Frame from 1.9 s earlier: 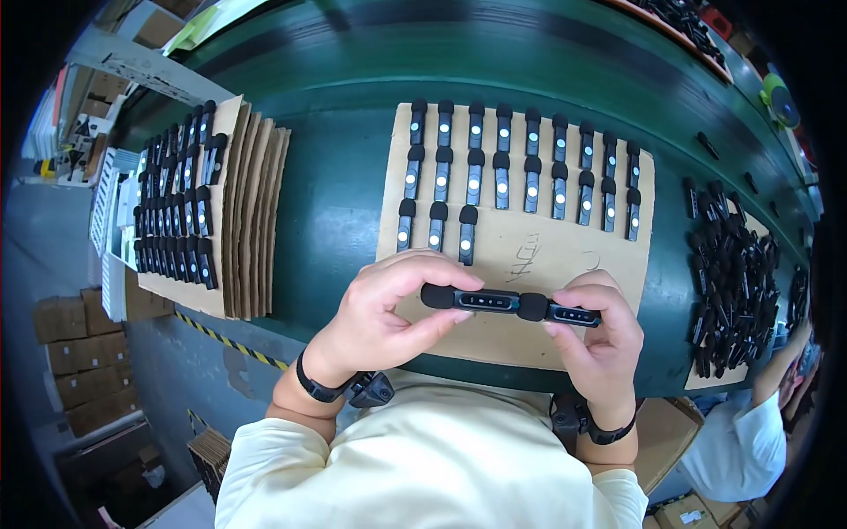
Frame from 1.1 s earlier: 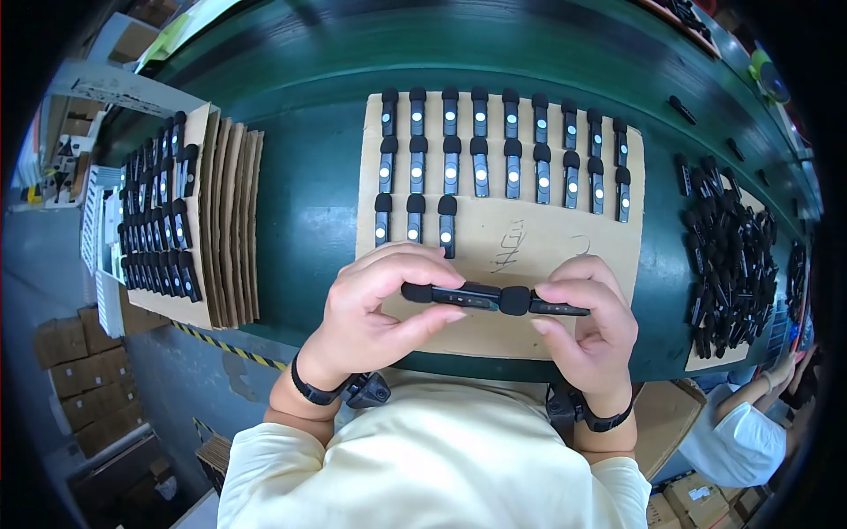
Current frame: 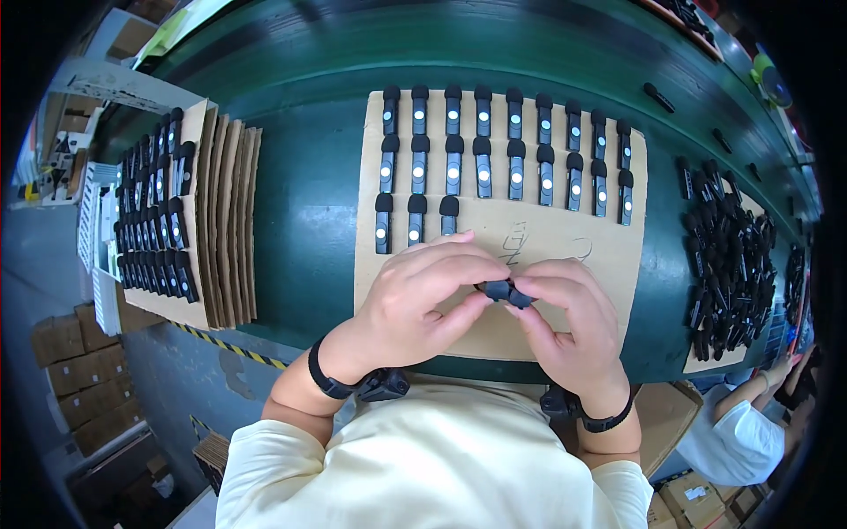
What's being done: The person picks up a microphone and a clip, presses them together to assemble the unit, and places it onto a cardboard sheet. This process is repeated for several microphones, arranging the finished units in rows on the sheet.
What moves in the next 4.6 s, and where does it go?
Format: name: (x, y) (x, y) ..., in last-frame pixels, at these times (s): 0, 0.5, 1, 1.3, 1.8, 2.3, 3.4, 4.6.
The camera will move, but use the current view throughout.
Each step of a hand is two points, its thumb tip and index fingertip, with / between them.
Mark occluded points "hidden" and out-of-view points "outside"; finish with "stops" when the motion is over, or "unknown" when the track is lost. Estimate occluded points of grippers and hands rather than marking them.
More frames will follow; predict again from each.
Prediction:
black clip-on microphone: (494, 288) (453, 269) (464, 287) (476, 304) (485, 303) (524, 239) (515, 230) (515, 230)
black clip-on microphone: (520, 294) (490, 231) (484, 225) stops
black clip-on microphone: (659, 98) (659, 98) (659, 98) (659, 98) (659, 98) (659, 98) (659, 98) (504, 50)
black clip-on microphone: (721, 140) (721, 140) (721, 140) (721, 140) (721, 140) (721, 140) (721, 140) (628, 79)
left hand: (478, 293)/(499, 269) (457, 282)/(475, 248) (454, 293)/(477, 265) (471, 309)/(475, 289) (478, 314)/(476, 299) (424, 271)/(413, 235) (435, 52)/(430, 42) (496, 54)/(496, 42)
right hand: (517, 307)/(525, 283) (508, 271)/(507, 254) (496, 279)/(490, 254) (481, 337)/(498, 294) (487, 327)/(507, 294) (526, 277)/(537, 259) (651, 253)/(656, 229) (643, 94)/(639, 82)

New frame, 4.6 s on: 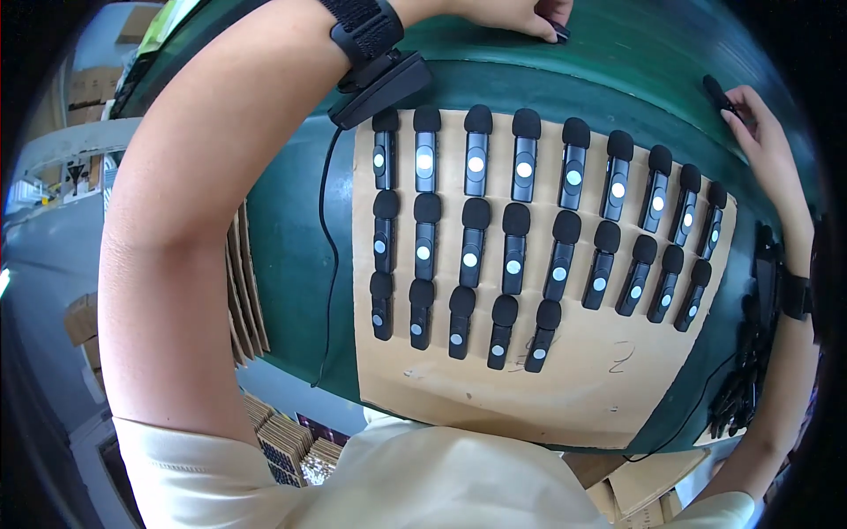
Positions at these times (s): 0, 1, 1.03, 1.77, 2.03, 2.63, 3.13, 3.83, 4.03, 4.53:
black clip-on microphone: (557, 29) (417, 427) (423, 428) (448, 457) (451, 457) (487, 450) (545, 450) (573, 357) (580, 337) (545, 374)
black clip-on microphone: (721, 98) outside outside outside outside outside outside (606, 409) (614, 386) (566, 417)
left hand: (547, 36)/(547, 18) (425, 426)/(423, 400) (429, 428)/(431, 405) (456, 452)/(462, 440) (461, 447)/(469, 437) (478, 429)/(498, 426) (527, 426)/(548, 424) (547, 393)/(569, 378) (557, 383)/(572, 365) (548, 396)/(563, 395)
right hand: (730, 115)/(726, 96) (561, 447)/(592, 432) (553, 449)/(583, 435) (528, 456)/(553, 450) (539, 459)/(558, 457) (550, 434)/(551, 440) (577, 424)/(588, 432) (601, 387)/(600, 377) (604, 373)/(603, 366) (697, 210)/(705, 178)

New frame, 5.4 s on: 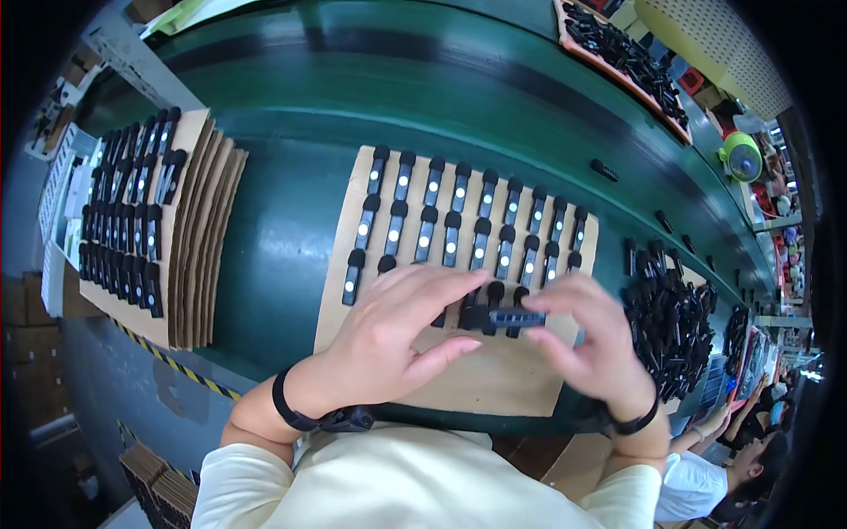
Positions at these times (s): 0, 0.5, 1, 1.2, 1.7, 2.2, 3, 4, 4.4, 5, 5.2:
black clip-on microphone: (504, 317) (497, 375) (492, 376) (489, 369) (535, 340) (538, 327) (542, 315) stops
black clip-on microphone: (603, 169) (603, 169) (603, 169) (603, 169) (603, 169) (603, 169) (603, 169) (553, 139) (456, 315) (428, 370) (428, 371)
black clip-on microphone: (664, 221) (664, 221) (664, 221) (664, 221) (664, 221) (664, 221) (664, 221) (640, 285) (588, 372) (507, 387) (507, 383)
left hand: (464, 335)/(476, 299) (476, 382)/(492, 355) (472, 381)/(492, 356) (471, 377)/(485, 351) (465, 362)/(473, 344) (459, 355)/(466, 339) (492, 114)/(480, 113) (540, 148)/(552, 135) (447, 327)/(461, 294) (418, 379)/(426, 352) (418, 380)/(426, 352)
right hand: (531, 329)/(533, 297) (503, 387)/(520, 355) (497, 387)/(514, 360) (499, 383)/(515, 361) (538, 353)/(548, 340) (534, 357)/(538, 348) (619, 223)/(624, 205) (644, 297)/(650, 277) (577, 367)/(594, 343) (489, 387)/(504, 365) (487, 385)/(502, 363)

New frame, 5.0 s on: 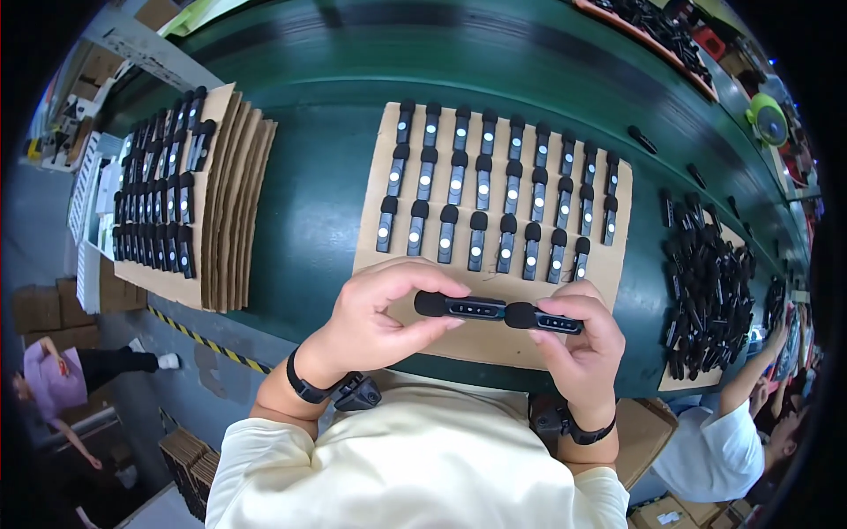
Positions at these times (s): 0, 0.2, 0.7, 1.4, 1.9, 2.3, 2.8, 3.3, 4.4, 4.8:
black clip-on microphone: (461, 307) (462, 307) (469, 305) (500, 311) (476, 315) (454, 311) (384, 283) (376, 299) (375, 269) (375, 269)
black clip-on microphone: (544, 319) (547, 315) (553, 313) (529, 312) (599, 299) (605, 283) (605, 270) stops
black clip-on microphone: (642, 139) (642, 139) (642, 139) (642, 139) (642, 139) (642, 139) (642, 139) (642, 139) (642, 139) (465, 71)
black clip-on microphone: (696, 176) (696, 176) (696, 176) (696, 176) (696, 176) (696, 176) (696, 176) (696, 176) (696, 176) (574, 81)
left hand: (452, 323)/(459, 290) (452, 323)/(459, 291) (460, 322)/(467, 290) (476, 318)/(496, 298) (453, 325)/(476, 304) (436, 324)/(443, 307) (372, 315)/(377, 309) (369, 333)/(377, 327) (416, 63)/(414, 51) (451, 74)/(453, 63)
right hand: (527, 332)/(542, 306) (525, 330)/(540, 304) (533, 329)/(543, 305) (518, 324)/(525, 297) (587, 310)/(599, 291) (598, 314)/(605, 307) (605, 305)/(608, 290) (614, 307)/(611, 295) (646, 152)/(644, 134) (592, 116)/(589, 100)

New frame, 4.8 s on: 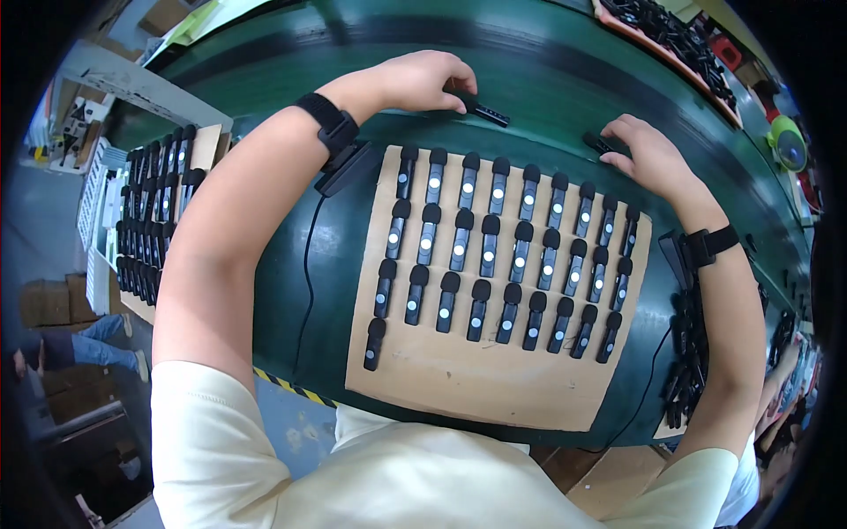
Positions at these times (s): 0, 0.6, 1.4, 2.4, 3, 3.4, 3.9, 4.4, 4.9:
black clip-on microphone: (476, 107) (425, 82) (430, 373) (442, 378) (449, 381) (410, 384) (410, 348) (411, 337) (403, 358)
black clip-on microphone: (603, 145) (651, 250) (482, 459) (479, 472) (429, 455) (414, 422) (419, 380) (428, 364) (435, 373)
left hand: (462, 104)/(465, 91) (402, 104)/(412, 83) (416, 409)/(418, 385) (430, 401)/(437, 386) (427, 397)/(440, 381) (397, 391)/(406, 385) (394, 390)/(401, 383) (399, 378)/(408, 369) (385, 263)/(387, 241)
right hand: (615, 154)/(612, 137) (665, 241)/(666, 212) (492, 420)/(508, 406) (508, 420)/(526, 408) (462, 404)/(460, 398) (449, 399)/(447, 392) (446, 396)/(437, 385) (445, 383)/(437, 372) (620, 352)/(627, 326)

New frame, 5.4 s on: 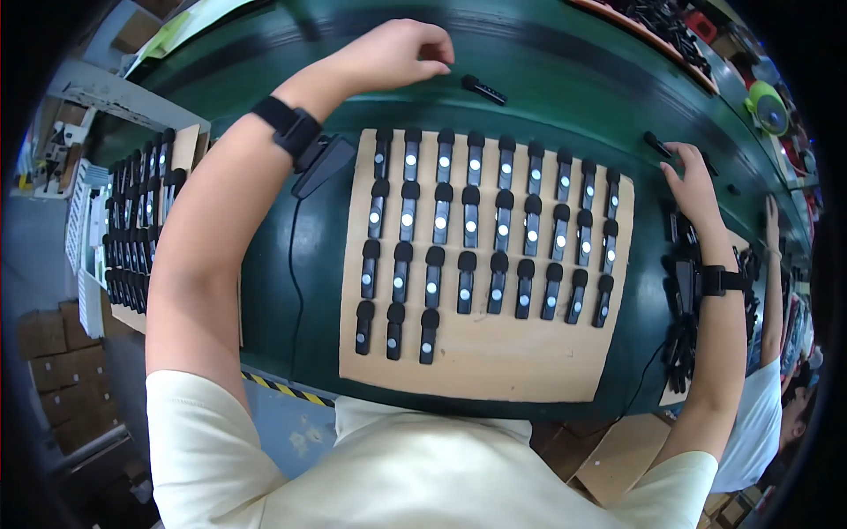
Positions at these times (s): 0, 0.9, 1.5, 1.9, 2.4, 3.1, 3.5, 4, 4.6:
black clip-on microphone: (484, 90) (422, 69) (425, 361) (433, 371) (432, 369) (469, 366) (462, 380) (463, 339) (459, 324)
black clip-on microphone: (659, 145) (644, 310) (505, 419) (509, 411) (506, 405) (486, 387) (500, 380) (487, 353) (486, 339)
left hand: (442, 67)/(445, 58) (407, 86)/(417, 67) (423, 381)/(420, 351) (431, 385)/(429, 364) (435, 380)/(440, 364) (451, 371)/(465, 361) (450, 384)/(461, 375) (452, 382)/(455, 380) (448, 377)/(462, 369)
right hand: (667, 165)/(670, 148) (642, 300)/(654, 273) (500, 387)/(514, 363) (500, 385)/(510, 364) (511, 384)/(517, 368) (492, 373)/(492, 358) (506, 378)/(507, 366) (491, 389)/(485, 378) (519, 374)/(515, 356)

